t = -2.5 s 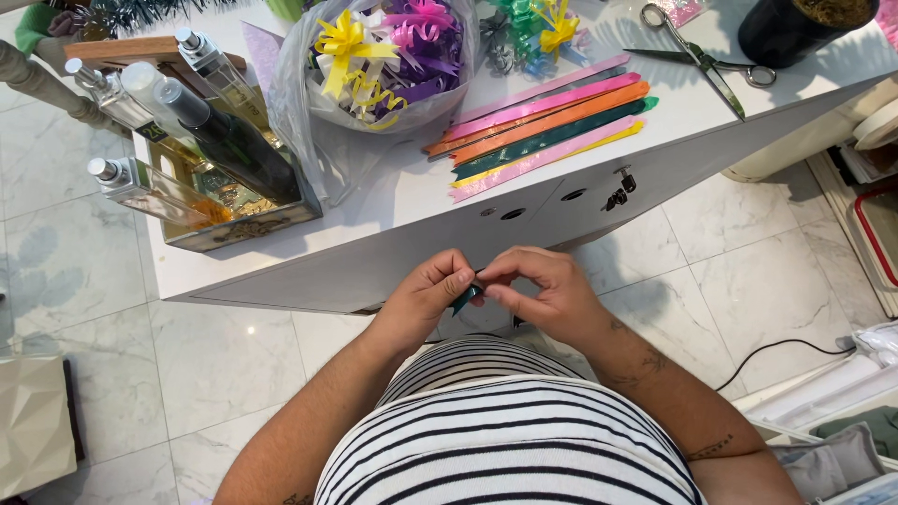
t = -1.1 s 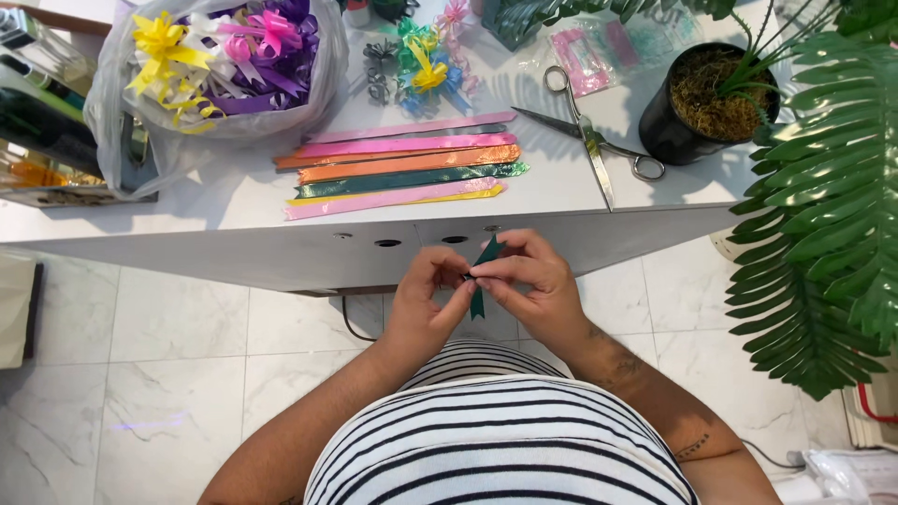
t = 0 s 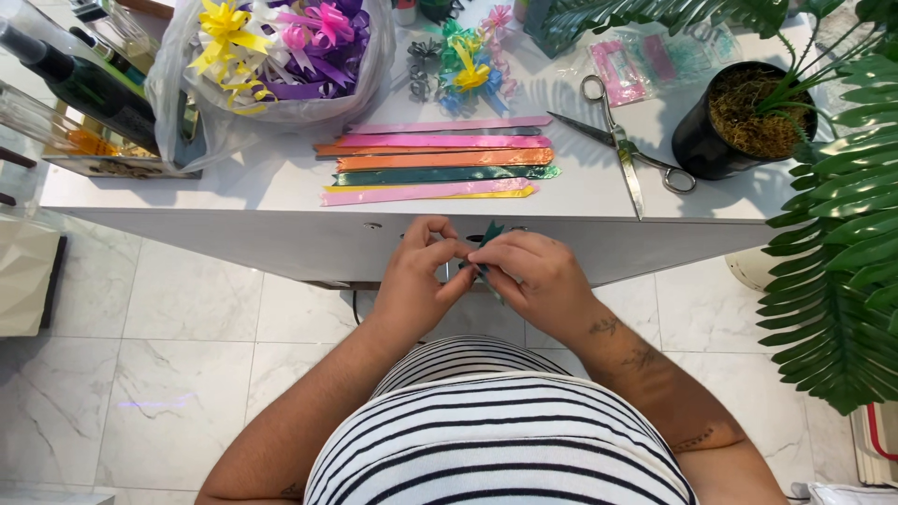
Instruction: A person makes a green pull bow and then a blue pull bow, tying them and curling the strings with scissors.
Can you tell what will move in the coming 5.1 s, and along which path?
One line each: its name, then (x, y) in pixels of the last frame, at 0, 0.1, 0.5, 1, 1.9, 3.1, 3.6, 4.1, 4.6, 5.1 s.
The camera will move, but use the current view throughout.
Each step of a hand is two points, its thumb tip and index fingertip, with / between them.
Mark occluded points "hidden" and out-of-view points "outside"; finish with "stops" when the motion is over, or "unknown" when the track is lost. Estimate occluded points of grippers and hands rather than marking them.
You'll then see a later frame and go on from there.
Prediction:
dark green ribbon pull bow: (483, 260) (464, 268) (415, 278) (354, 299) (350, 314) (361, 285) (361, 288) (364, 286) (359, 279) (365, 273)
left hand: (472, 268)/(472, 260) (458, 263)/(457, 258) (411, 270)/(410, 268) (364, 279)/(369, 284) (349, 337)/(359, 302) (356, 282)/(357, 282) (362, 273)/(367, 277) (367, 293)/(369, 286) (363, 295)/(367, 292) (364, 291)/(367, 282)
right hand: (484, 262)/(472, 256) (467, 256)/(455, 250) (430, 236)/(419, 229) (392, 227)/(389, 223) (395, 265)/(386, 257) (346, 308)/(365, 259) (358, 307)/(358, 303) (366, 292)/(359, 283) (354, 285)/(347, 285) (361, 279)/(358, 282)

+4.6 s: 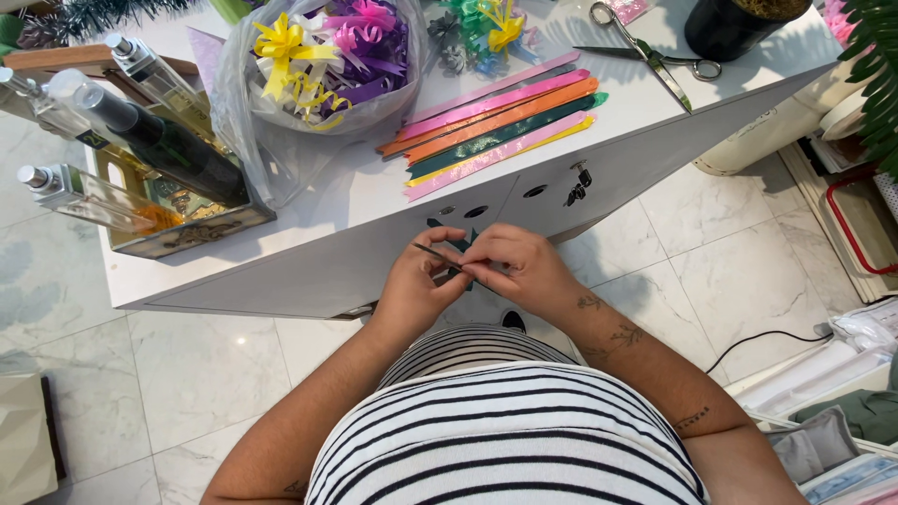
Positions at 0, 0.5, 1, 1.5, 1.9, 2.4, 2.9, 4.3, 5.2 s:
dark green ribbon pull bow: (464, 257) (466, 249) (486, 258) (490, 273) (485, 292) (468, 274) (490, 283) (505, 273) (521, 275)
left hand: (471, 271)/(470, 268) (470, 267)/(466, 259) (478, 261)/(475, 253) (484, 273)/(481, 267) (488, 281)/(484, 287) (469, 261)/(469, 266) (483, 281)/(479, 276) (500, 270)/(494, 266) (530, 248)/(532, 254)
right hand: (466, 262)/(460, 264) (469, 254)/(467, 258) (496, 239)/(494, 250) (518, 189)/(511, 194) (503, 158)/(493, 159) (571, 176)/(625, 133) (477, 263)/(484, 277) (497, 239)/(504, 273) (522, 233)/(498, 243)

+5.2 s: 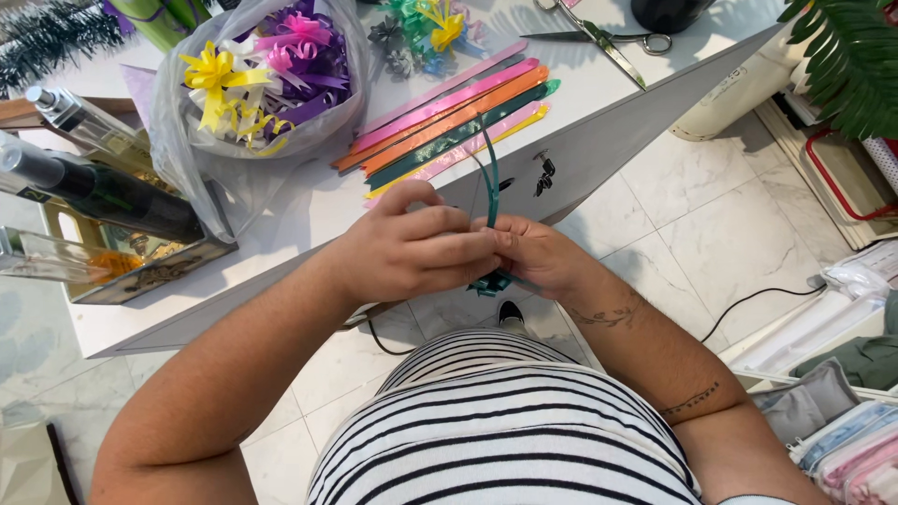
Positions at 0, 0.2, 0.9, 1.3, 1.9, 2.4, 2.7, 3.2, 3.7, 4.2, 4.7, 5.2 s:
dark green ribbon pull bow: (490, 278) (487, 275) (489, 262) (489, 251) (477, 266) (500, 194) (545, 191) (591, 184) (585, 180) (589, 180) (567, 178) (538, 185)
left hand: (489, 251)/(492, 257) (494, 247)/(491, 256) (487, 245)/(490, 239) (486, 246)/(479, 241) (467, 257)/(460, 260) (491, 212)/(480, 213) (537, 197)/(541, 205) (572, 199)/(578, 205) (578, 194)/(584, 200) (580, 229)/(587, 198) (571, 202)/(556, 191) (535, 211)/(536, 199)
right hand: (489, 233)/(467, 246) (488, 234)/(469, 249) (479, 217)/(467, 237) (478, 224)/(465, 232) (497, 226)/(495, 229) (505, 231)/(498, 228) (568, 215)/(562, 209) (624, 188)/(625, 188) (613, 198)/(603, 191) (607, 186)/(617, 189) (586, 189)/(586, 191) (561, 193)/(562, 192)

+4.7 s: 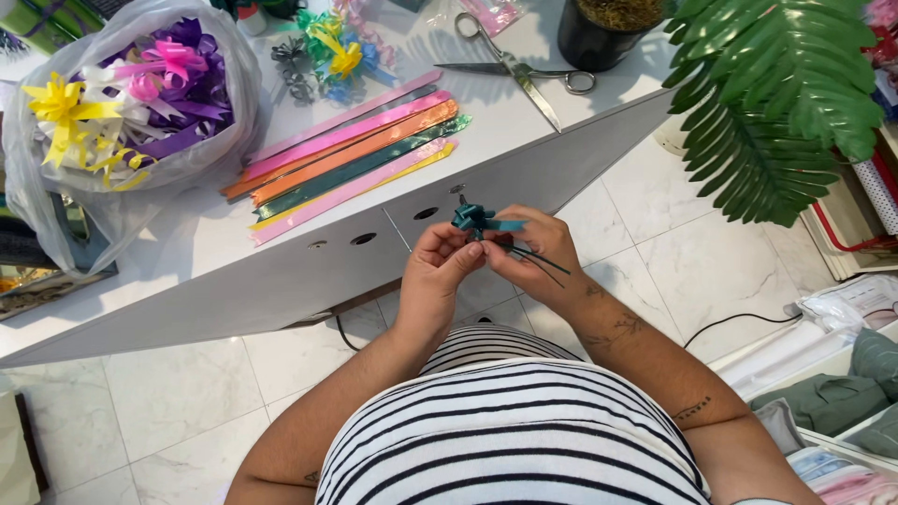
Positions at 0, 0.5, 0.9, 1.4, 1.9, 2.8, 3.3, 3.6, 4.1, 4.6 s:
dark green ribbon pull bow: (473, 220) (446, 224) (416, 222) (411, 226) (411, 231) (379, 284) (383, 280) (391, 276) (387, 271) (376, 288)
left hand: (480, 244)/(469, 229) (445, 248)/(450, 235) (416, 239)/(423, 239) (389, 240)/(398, 244) (396, 260)/(404, 262) (352, 263)/(374, 273) (319, 252)/(368, 252) (355, 257)/(372, 231) (377, 248)/(380, 242) (343, 256)/(349, 257)
right hand: (484, 237)/(484, 239) (462, 236)/(465, 235) (425, 244)/(432, 240) (430, 241)/(430, 239) (438, 236)/(437, 238) (398, 263)/(390, 262) (394, 269)/(392, 266) (394, 255)/(386, 250) (391, 247)/(386, 251) (405, 292)/(402, 292)

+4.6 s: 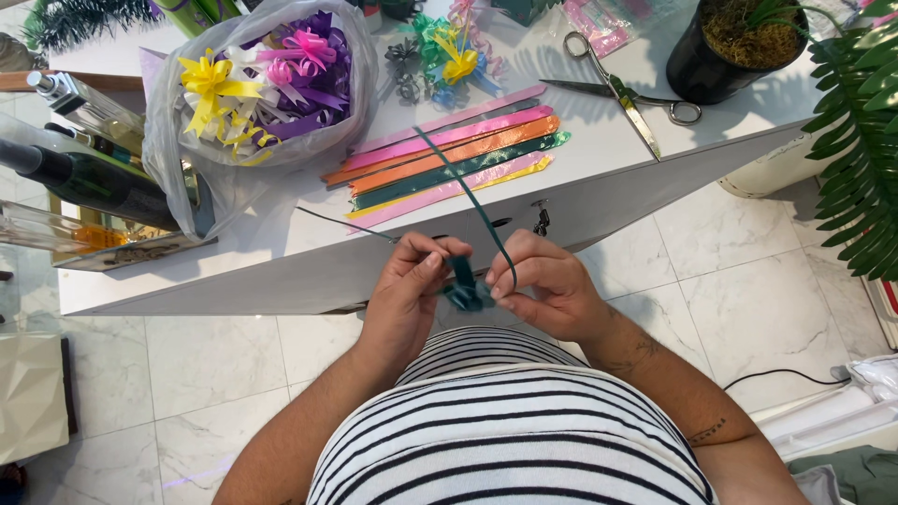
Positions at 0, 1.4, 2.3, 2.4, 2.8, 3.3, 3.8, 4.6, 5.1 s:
dark green ribbon pull bow: (464, 290) (485, 288) (541, 319) (548, 330) (538, 337) (463, 222) (488, 231) (489, 227) (457, 230)
silver metal scissors: (620, 93) (620, 93) (620, 93) (620, 93) (620, 93) (620, 93) (620, 93) (609, 101) (622, 131)
left hand: (432, 254)/(438, 256) (457, 264)/(462, 267) (527, 335)/(543, 338) (528, 348)/(543, 355) (535, 351)/(535, 356) (444, 224)/(437, 226) (496, 258)/(478, 206) (481, 229)/(486, 207) (448, 227)/(446, 213)
right hand: (499, 300)/(494, 298) (519, 250)/(515, 256) (554, 264)/(541, 268) (567, 266)/(555, 269) (533, 282)/(529, 287) (592, 229)/(593, 234) (506, 238)/(499, 224) (609, 109)/(611, 101) (609, 145)/(621, 115)

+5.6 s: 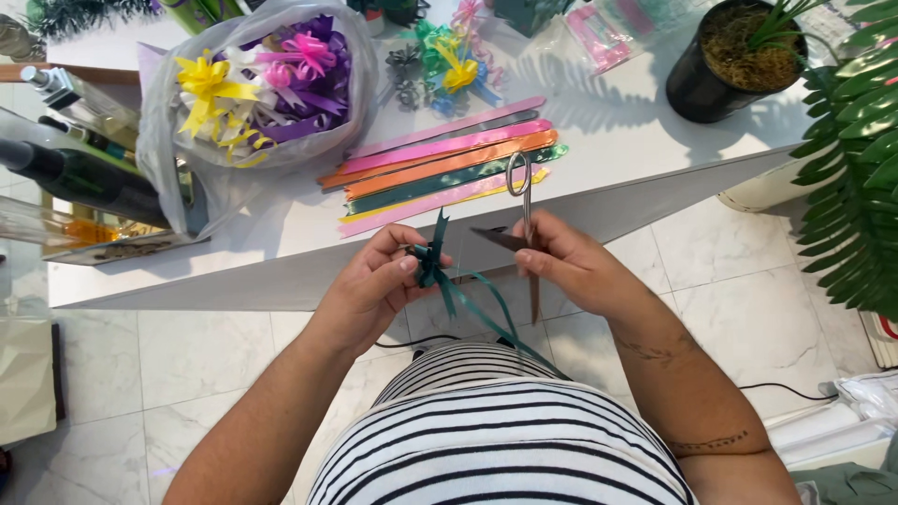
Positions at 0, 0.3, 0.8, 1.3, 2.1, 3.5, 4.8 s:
dark green ribbon pull bow: (428, 261) (419, 280) (389, 289) (371, 293) (349, 293) (340, 320) (349, 326)
silver metal scissors: (528, 245) (478, 264) (403, 278) (389, 297) (443, 315) (450, 336) (406, 348)
left hand: (413, 259)/(422, 240) (405, 278)/(414, 254) (372, 290)/(379, 273) (375, 306)/(378, 275) (362, 302)/(347, 291) (349, 334)/(345, 316) (363, 338)/(353, 322)
right hand: (523, 253)/(511, 247) (463, 294)/(473, 267) (397, 285)/(426, 276) (381, 294)/(409, 293) (473, 311)/(470, 338) (447, 340)/(453, 340) (421, 330)/(424, 357)

